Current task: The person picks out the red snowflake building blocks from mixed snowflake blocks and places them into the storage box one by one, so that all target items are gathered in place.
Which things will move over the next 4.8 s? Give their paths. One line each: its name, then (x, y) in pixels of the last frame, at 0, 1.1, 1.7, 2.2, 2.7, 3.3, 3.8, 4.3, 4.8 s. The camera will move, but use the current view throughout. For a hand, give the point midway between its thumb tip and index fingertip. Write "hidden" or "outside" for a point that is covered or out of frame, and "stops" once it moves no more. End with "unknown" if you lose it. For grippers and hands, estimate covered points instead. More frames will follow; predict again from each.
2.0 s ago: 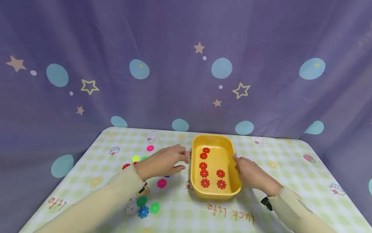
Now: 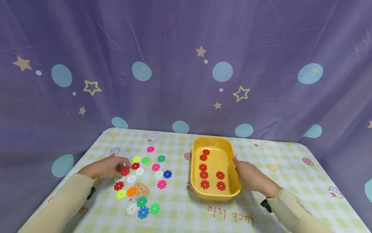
red snowflake block: (125, 171) (215, 164) (219, 167) stops
left hand: (122, 174) (211, 167) (211, 165) (206, 162) (206, 153) (209, 159) (207, 160) (152, 163) (133, 166)

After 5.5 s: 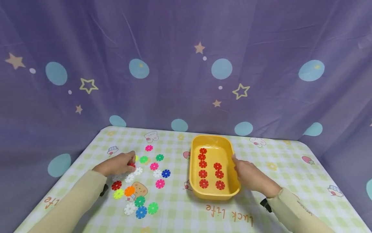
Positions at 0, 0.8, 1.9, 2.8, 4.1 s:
red snowflake block: (131, 164) (152, 158) (214, 158) stops
left hand: (130, 167) (150, 161) (210, 159) (133, 179) (114, 191)

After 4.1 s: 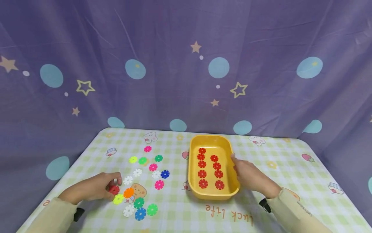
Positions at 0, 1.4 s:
red snowflake block: (115, 190) (203, 152)
left hand: (112, 193) (200, 155)

